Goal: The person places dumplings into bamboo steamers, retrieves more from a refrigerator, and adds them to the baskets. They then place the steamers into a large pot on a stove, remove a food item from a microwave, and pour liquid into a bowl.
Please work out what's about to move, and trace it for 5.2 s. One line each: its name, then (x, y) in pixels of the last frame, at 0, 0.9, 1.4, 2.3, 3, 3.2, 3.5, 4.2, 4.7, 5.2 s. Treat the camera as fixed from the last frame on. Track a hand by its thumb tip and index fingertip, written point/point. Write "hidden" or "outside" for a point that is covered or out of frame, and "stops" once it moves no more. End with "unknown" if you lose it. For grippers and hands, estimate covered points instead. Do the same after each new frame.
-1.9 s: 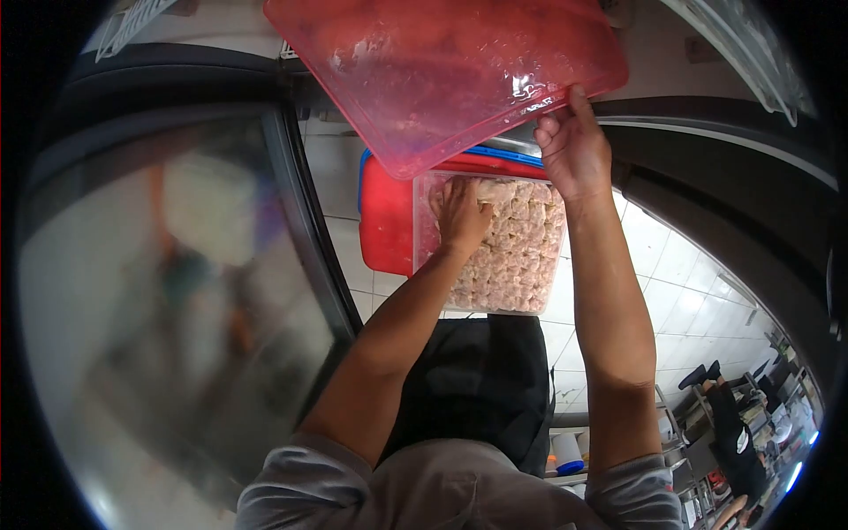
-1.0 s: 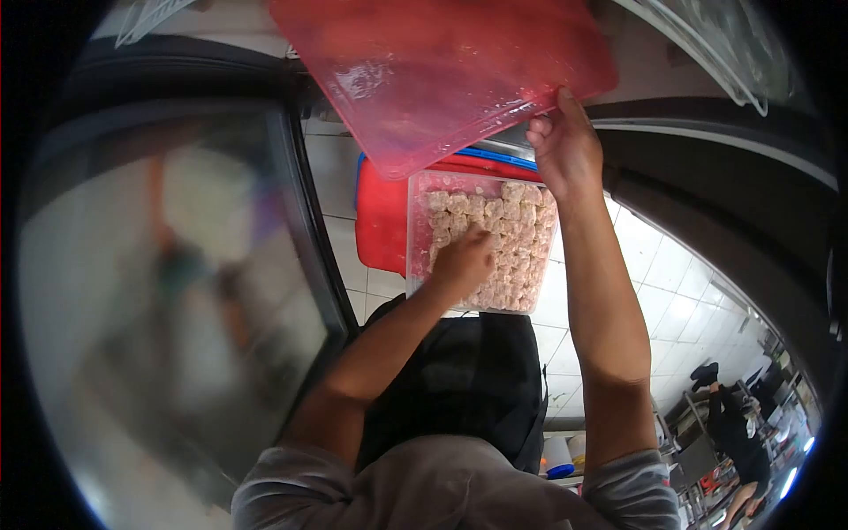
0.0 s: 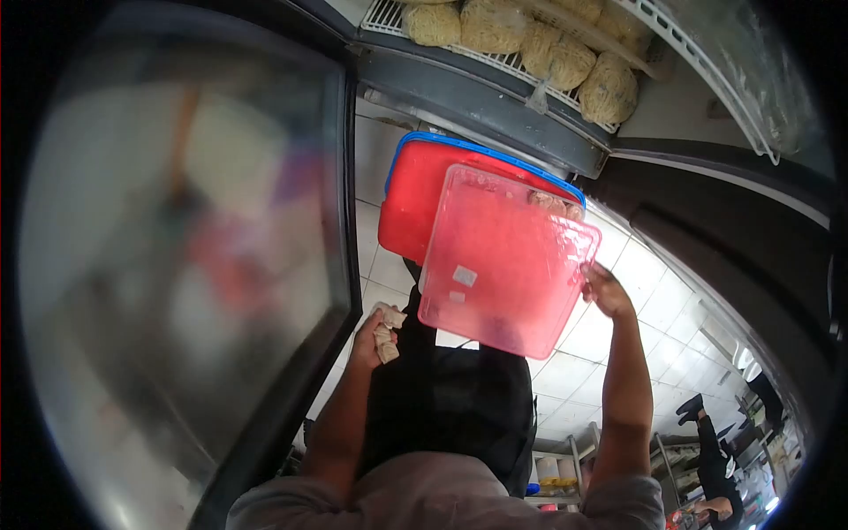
translucent pink container lid: (506, 261) (499, 242) stops
handful of pale pink dumplings: (387, 331) (333, 402) (409, 483) outside outside outside outside outside outside outside
left hand: (377, 308)/(392, 307) (334, 383)/(330, 383) (313, 399)/(300, 375) outside outside outside outside outside outside outside
right hand: (585, 262)/(576, 264) (501, 343)/(501, 329) (469, 458)/(470, 440) outside outside outside outside outside outside outside

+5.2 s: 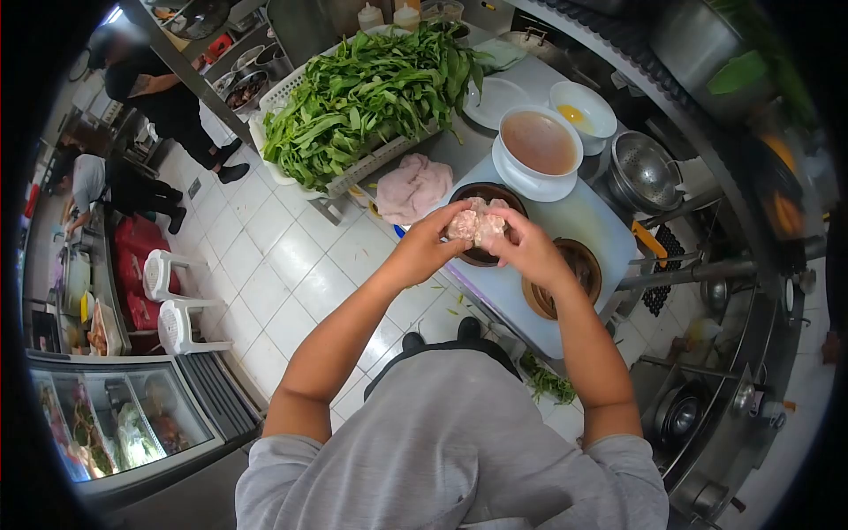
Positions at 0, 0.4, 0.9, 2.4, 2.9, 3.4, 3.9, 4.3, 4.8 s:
left hand: (473, 244)/(471, 204) (474, 244)/(474, 212) (481, 237)/(480, 217) outside unknown
right hand: (489, 236)/(485, 219) (486, 250)/(499, 224) (499, 242)/(509, 219) (408, 527)/(401, 523) outside outside outside outside unknown

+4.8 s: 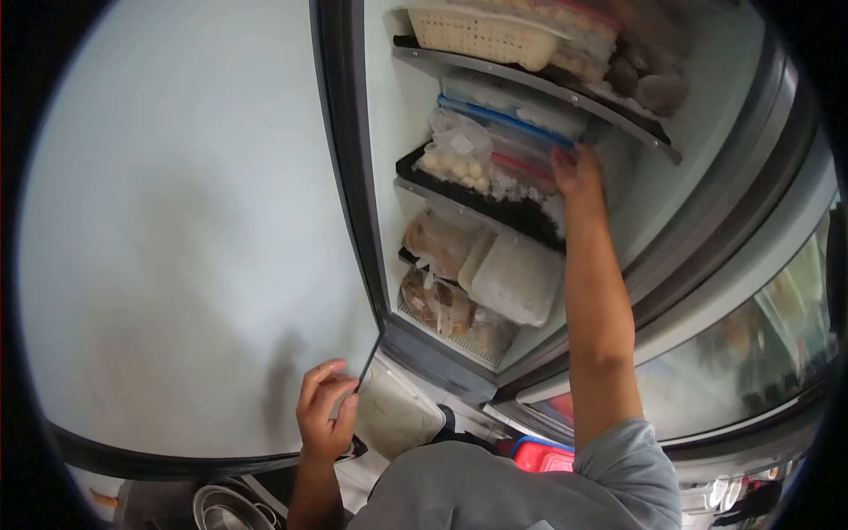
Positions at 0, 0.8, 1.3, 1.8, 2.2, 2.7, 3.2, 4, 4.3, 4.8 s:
blue container lid: (507, 121) (498, 118) (507, 121) (505, 120) (504, 102) (507, 108) hidden hidden hidden hidden
left hand: (351, 392)/(352, 379) (404, 332)/(408, 328) (400, 349)/(403, 345) (407, 365)/(409, 360) (406, 308)/(410, 301) (501, 92)/(509, 98) (494, 69)/(513, 79) (491, 65)/(520, 64) (478, 59)/(503, 62) (467, 69)/(489, 76)
right hand: (575, 138)/(571, 141) (589, 132)/(577, 133) (591, 133)/(584, 138) (593, 133)/(586, 137) (592, 123)/(586, 116) (583, 125)/(577, 113) (549, 125)/(555, 115) unknown

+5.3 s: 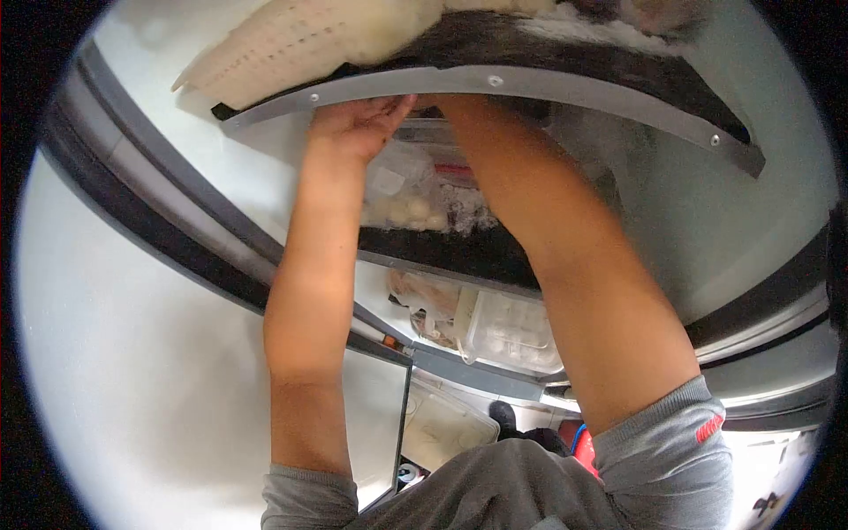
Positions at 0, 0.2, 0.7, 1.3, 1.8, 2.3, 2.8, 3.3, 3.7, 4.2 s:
handful of seaweed-wrapped dumplings: hidden hidden hidden hidden hidden hidden hidden (440, 107) (441, 106) (424, 132)
left hand: (332, 78)/(372, 67) (337, 66)/(366, 56) (332, 70)/(364, 62) (339, 64)/(368, 56) (344, 64)/(374, 61) (340, 61)/(372, 58) (340, 61)/(375, 59) (330, 68)/(369, 60) (337, 60)/(374, 58) (339, 59)/(376, 58)

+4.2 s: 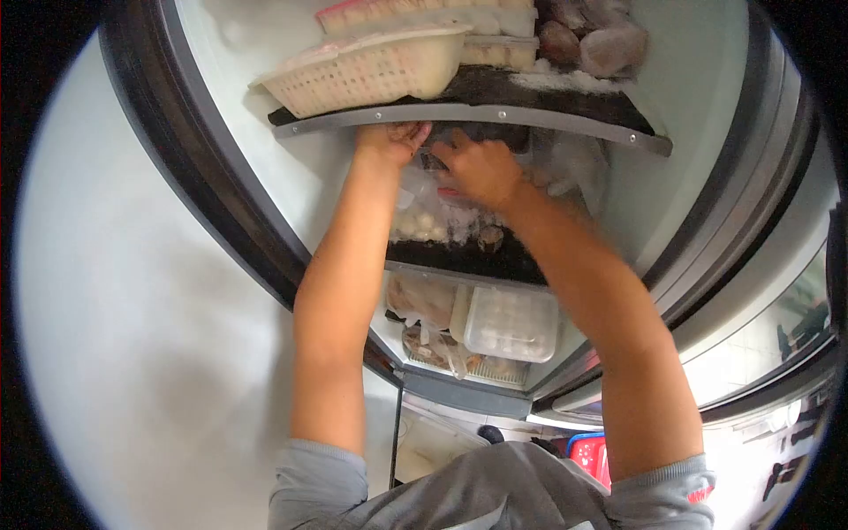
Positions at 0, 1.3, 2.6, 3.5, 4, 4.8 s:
solid freezer door: (146, 325) (146, 325) outside hidden hidden hidden
handful of seaweed-wrapped dumplings: (437, 156) (585, 464) outside hidden hidden hidden
left hand: (372, 93)/(399, 95) (440, 346)/(413, 317) unknown
right hand: (447, 170)/(441, 144) (592, 435)/(581, 443) outside unknown

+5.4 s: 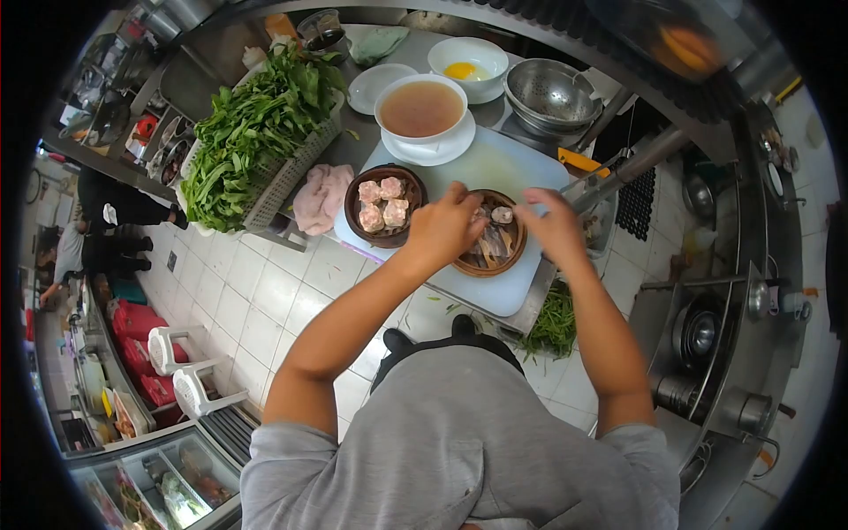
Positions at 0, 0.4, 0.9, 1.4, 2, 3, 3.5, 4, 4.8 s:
handful of pale pink dumplings: (383, 203) (383, 203) (383, 203) (383, 203) (383, 203) (381, 220) (535, 329) (678, 336) (761, 187)
dark brown bamboo steamer: (386, 205) (386, 205) (386, 205) (386, 205) (386, 205) (388, 220) (527, 320) (667, 332) (756, 188)
light tan bamboo steamer: (488, 233) (488, 233) (488, 233) (488, 233) (488, 233) (539, 307) (657, 375) (744, 357) (804, 273)
handful of seaweed-wrapped dumplings: (496, 216) (489, 215) (489, 215) (497, 224) (483, 228) (542, 321) (672, 386) (761, 364) (814, 267)
left hand: (477, 221)/(470, 205) (437, 263)/(441, 242) (473, 250)/(478, 218) (475, 247)/(474, 226) (416, 252)/(404, 240) (353, 227)/(357, 240) (502, 331)/(494, 320) (670, 329)/(666, 322) (760, 174)/(754, 174)
right hand: (526, 210)/(531, 195) (567, 285)/(556, 285) (553, 261)/(547, 239) (511, 245)/(517, 227) (530, 253)/(538, 238) (542, 363)/(554, 349) (656, 413)/(666, 402) (744, 389)/(751, 381) (803, 295)/(807, 290)

